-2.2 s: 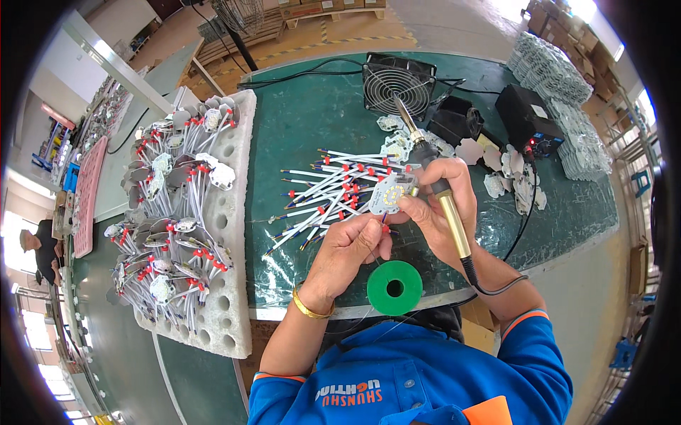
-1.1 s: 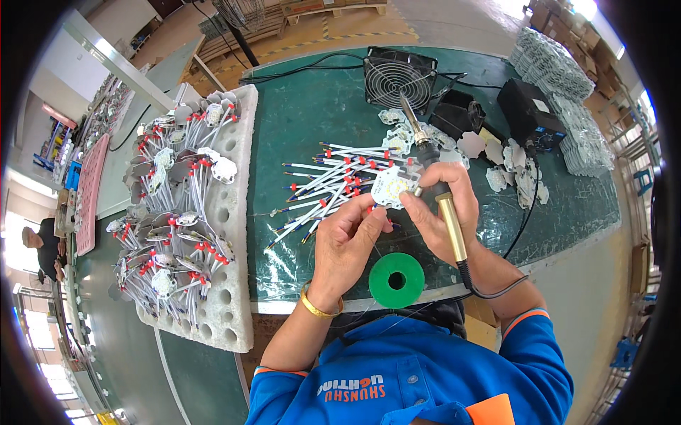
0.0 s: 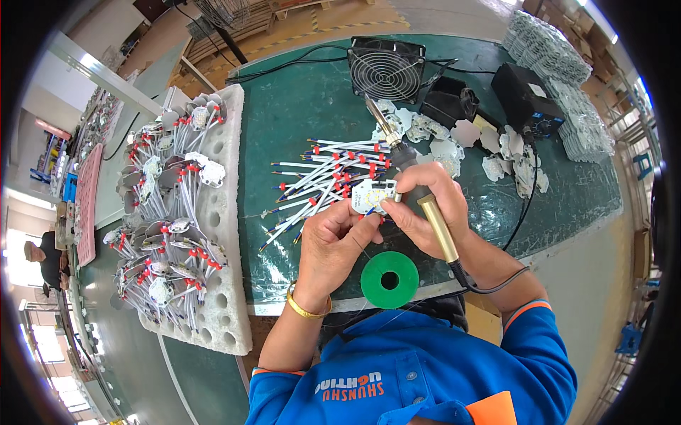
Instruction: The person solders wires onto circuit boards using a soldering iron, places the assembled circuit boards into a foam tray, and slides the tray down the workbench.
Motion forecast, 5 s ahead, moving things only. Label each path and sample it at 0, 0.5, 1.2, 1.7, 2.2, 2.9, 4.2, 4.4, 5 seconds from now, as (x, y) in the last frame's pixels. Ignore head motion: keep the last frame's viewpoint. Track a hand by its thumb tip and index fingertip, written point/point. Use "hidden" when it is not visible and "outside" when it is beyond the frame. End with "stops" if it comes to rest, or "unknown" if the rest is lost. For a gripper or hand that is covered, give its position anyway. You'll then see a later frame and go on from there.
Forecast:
soldering iron with gold handle: (415, 181) (460, 223) (447, 273) (442, 262) (451, 227) (419, 201) (461, 272) (452, 272) (443, 269)
white LED circuit board: (372, 198) (341, 211) (348, 214) (348, 209) (362, 205) (383, 211) (379, 235) stops
white wire with red clip: (369, 214) (339, 233) (345, 235) (346, 231) hidden hidden hidden hidden hidden
left hand: (375, 219)/(378, 210) (345, 237)/(349, 226) (353, 239)/(357, 238) (354, 234)/(359, 233) (361, 229)/(368, 226) (368, 229)/(377, 209) (352, 247)/(358, 230) stops
right hand: (387, 202)/(403, 189) (479, 285)/(459, 235) (453, 285)/(440, 296) (450, 269)/(441, 276) (456, 241)/(452, 239) (394, 218)/(405, 209) (468, 287)/(466, 287) (462, 283)/(454, 291) (454, 284)/(439, 287)

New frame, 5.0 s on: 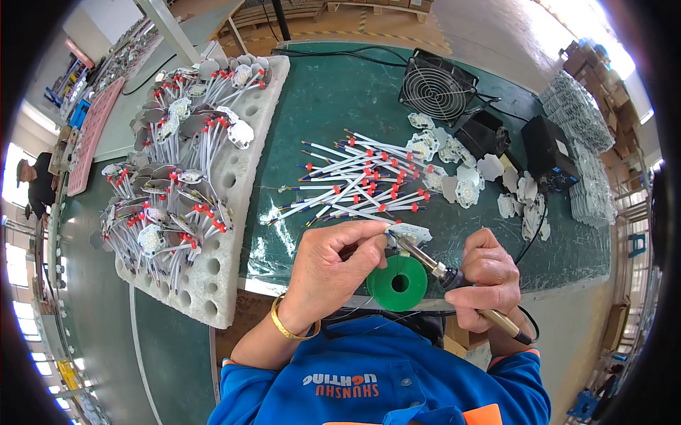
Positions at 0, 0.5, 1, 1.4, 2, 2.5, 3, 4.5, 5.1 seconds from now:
soldering iron with gold handle: (455, 282) (462, 257) (445, 233) (441, 222) (440, 218) (465, 214) (478, 186) (486, 184) (474, 183)
white LED circuit board: (409, 234) (410, 236) (420, 240) (414, 248) (414, 244) hidden hidden (353, 181) (359, 187)
white wire with red clip: hidden hidden hidden (395, 244) (399, 228) (348, 239) hidden (365, 196) (368, 205)
left hand: (376, 243)/(385, 229) (381, 236)/(392, 226) (395, 238)/(397, 227) (389, 238)/(395, 237) (403, 228)/(399, 238) (369, 208)/(377, 210) (390, 216)/(388, 199) (405, 198)/(407, 190) (408, 209)/(415, 201)
right hand: (460, 298)/(451, 297) (459, 269)/(459, 267) (426, 240)/(437, 237) (422, 237)/(435, 228) (421, 229)/(432, 220) (452, 206)/(456, 184) (479, 192)/(474, 175) (450, 191)/(474, 178) (442, 195)/(462, 177)

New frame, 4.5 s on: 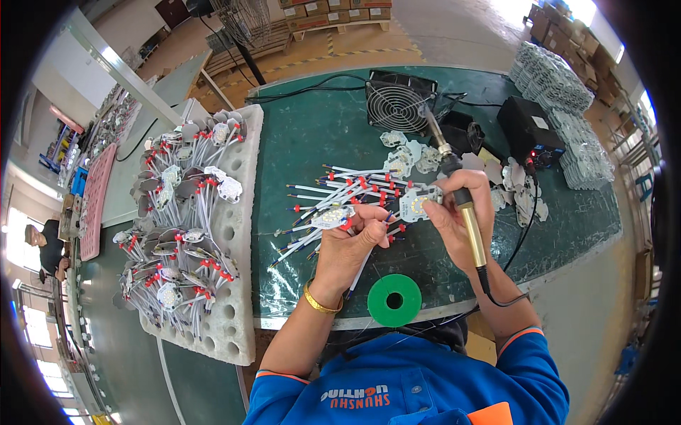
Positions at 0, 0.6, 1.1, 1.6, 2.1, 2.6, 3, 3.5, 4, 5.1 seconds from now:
soldering iron with gold handle: (459, 189) (447, 191) (447, 194) (450, 198) (458, 197) (441, 217) (441, 202) (429, 216) (454, 218) (446, 305)
white LED circuit board: (332, 217) (340, 220) (338, 221) (332, 225) (334, 232) (336, 223) (334, 233) (335, 226) (314, 236) (302, 275)
white LED circuit board: (419, 203) (410, 197) (410, 201) (417, 198) (426, 195) (406, 215) (406, 206) (397, 215) (378, 218) (369, 244)
white wire with red clip: (346, 227) (352, 235) (350, 236) (349, 233) (350, 242) (349, 235) (349, 245) (350, 239) (328, 252) (321, 289)
white wire with red clip: (364, 260) (369, 263) (367, 265) (383, 220) (385, 224) (383, 217) (386, 222) hidden hidden hidden
left hand: (382, 222)/(385, 212) (388, 231)/(396, 220) (386, 229)/(395, 221) (381, 220)/(386, 212) (391, 231)/(396, 215) (379, 224)/(387, 216) (388, 231)/(390, 220) (392, 229)/(390, 225) (374, 240)/(373, 231) (365, 270)/(364, 264)
right hand: (425, 205)/(444, 187) (417, 210)/(435, 187) (416, 214)/(435, 191) (424, 215)/(439, 195) (433, 207)/(450, 191) (419, 223)/(430, 216) (420, 215)/(433, 196) (413, 226)/(422, 210) (422, 225)/(436, 205) (451, 316)/(440, 323)

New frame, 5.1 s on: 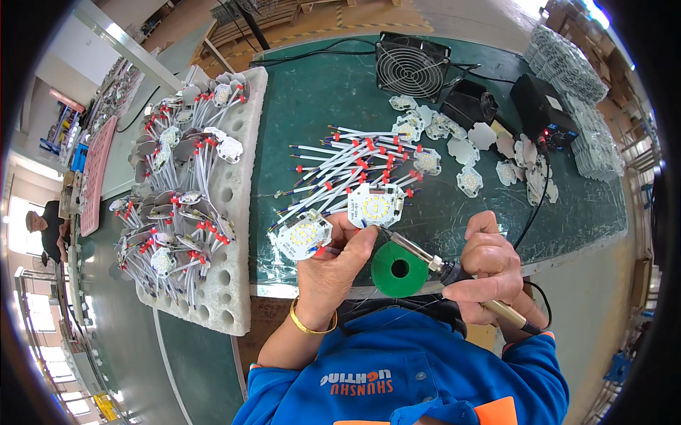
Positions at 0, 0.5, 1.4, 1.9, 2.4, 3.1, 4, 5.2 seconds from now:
soldering iron with gold handle: (455, 276) (455, 271) (427, 187) (438, 198) (438, 202) (468, 265) (466, 250) (431, 210)
white LED circuit board: (302, 236) (302, 236) (337, 221) (343, 201) (342, 207) (341, 222) (339, 212) (330, 202)
white LED circuit board: (376, 205) (374, 204) (400, 207) (403, 203) (404, 209) (404, 225) (398, 228) (406, 231)
white wire with red clip: (322, 252) (322, 251) (352, 239) (350, 219) (350, 225) (347, 247) (344, 232) (345, 219)
left hand: (370, 233)/(369, 226) (369, 231)/(368, 223) (393, 223)/(389, 217) (387, 220)/(392, 212) (388, 219)/(390, 213) (376, 240)/(382, 223) (375, 233)/(382, 224) (383, 219)/(388, 215)
right hand: (459, 290)/(449, 295) (457, 286)/(450, 287) (412, 205)/(420, 192) (414, 209)/(429, 203) (413, 212)/(431, 205) (474, 282)/(472, 280) (473, 265)/(469, 265) (416, 230)/(426, 217)

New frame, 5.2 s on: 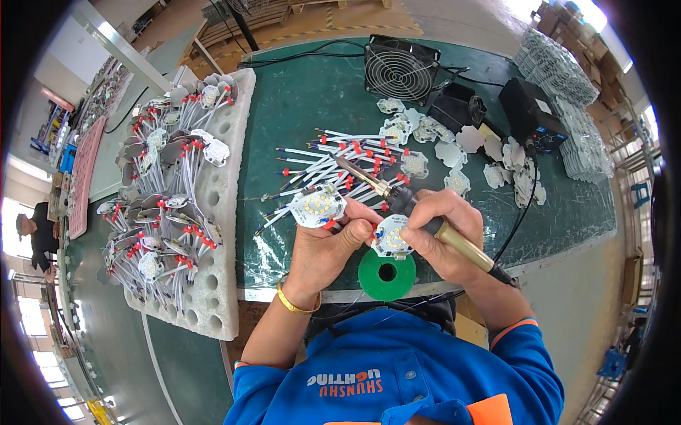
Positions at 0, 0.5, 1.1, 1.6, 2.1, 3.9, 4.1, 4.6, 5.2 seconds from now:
soldering iron with gold handle: (419, 215) (445, 178) (456, 203) (470, 216) (472, 201) (439, 164) (431, 171) (418, 177) (468, 180)
white LED circuit board: (317, 206) (294, 199) (311, 195) (368, 185) (316, 163) (324, 172) (333, 173) (338, 180) (300, 190)
white LED circuit board: (394, 236) (357, 207) (322, 187) (374, 183) (321, 160) (326, 170) (335, 172) (340, 179) (302, 190)
white LED circuit board: (456, 183) (450, 190) (443, 198) (449, 226) (449, 227) (405, 174) (397, 183) (388, 193) (365, 191)
white wire with red clip: (373, 236) (332, 224) hidden hidden hidden hidden hidden hidden hidden
white wire with red clip: hidden hidden hidden hidden (357, 210) (377, 194) (377, 196) (378, 203) (357, 208)
left hand: (371, 224)/(375, 219) (317, 196)/(335, 202) (358, 197)/(363, 187) (380, 210)/(377, 200) (365, 175)/(365, 169) (380, 196)/(379, 189) (386, 198)/(384, 189) (384, 210)/(379, 201) (362, 219)/(361, 201)
right hand: (404, 235)/(415, 222) (427, 189)/(434, 179) (451, 212)/(451, 202) (460, 226)/(468, 215) (455, 225)/(466, 209) (413, 174)/(431, 161) (408, 184)/(423, 167) (399, 195)/(409, 179) (440, 226)/(456, 194)

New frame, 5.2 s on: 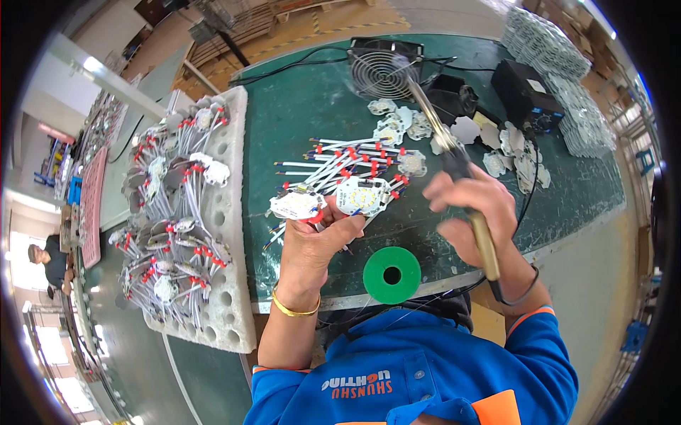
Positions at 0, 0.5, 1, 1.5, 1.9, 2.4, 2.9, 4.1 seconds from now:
soldering iron with gold handle: (460, 175) (449, 280) (445, 285) (438, 283) (442, 275) (445, 218) (419, 204) (450, 232)
white LED circuit board: (297, 204) (296, 237) (301, 239) (302, 237) (302, 237) (315, 225) (323, 215) (325, 233)
white LED circuit board: (299, 203) (298, 236) (303, 238) (304, 236) (304, 236) (317, 224) (325, 212) (326, 231)
white LED circuit board: (362, 197) (358, 221) (364, 224) (364, 221) (363, 219) (376, 218) (387, 215) (378, 228)
white wire with red clip: (354, 215) (354, 240) (359, 241) (360, 238) (360, 237) (366, 231) (371, 226) hidden
left hand: (360, 225)/(358, 208) (360, 250)/(354, 231) (366, 252)/(356, 231) (365, 247)/(357, 229) (363, 246)/(359, 239) (371, 240)/(367, 245) (366, 231)/(370, 214) (352, 242)/(356, 230)
right hand: (436, 226)/(449, 192) (451, 300)/(450, 290) (452, 294)/(444, 297) (447, 292)/(435, 299) (447, 279)/(445, 281) (441, 245)/(443, 233) (396, 216)/(405, 208) (441, 265)/(446, 245)

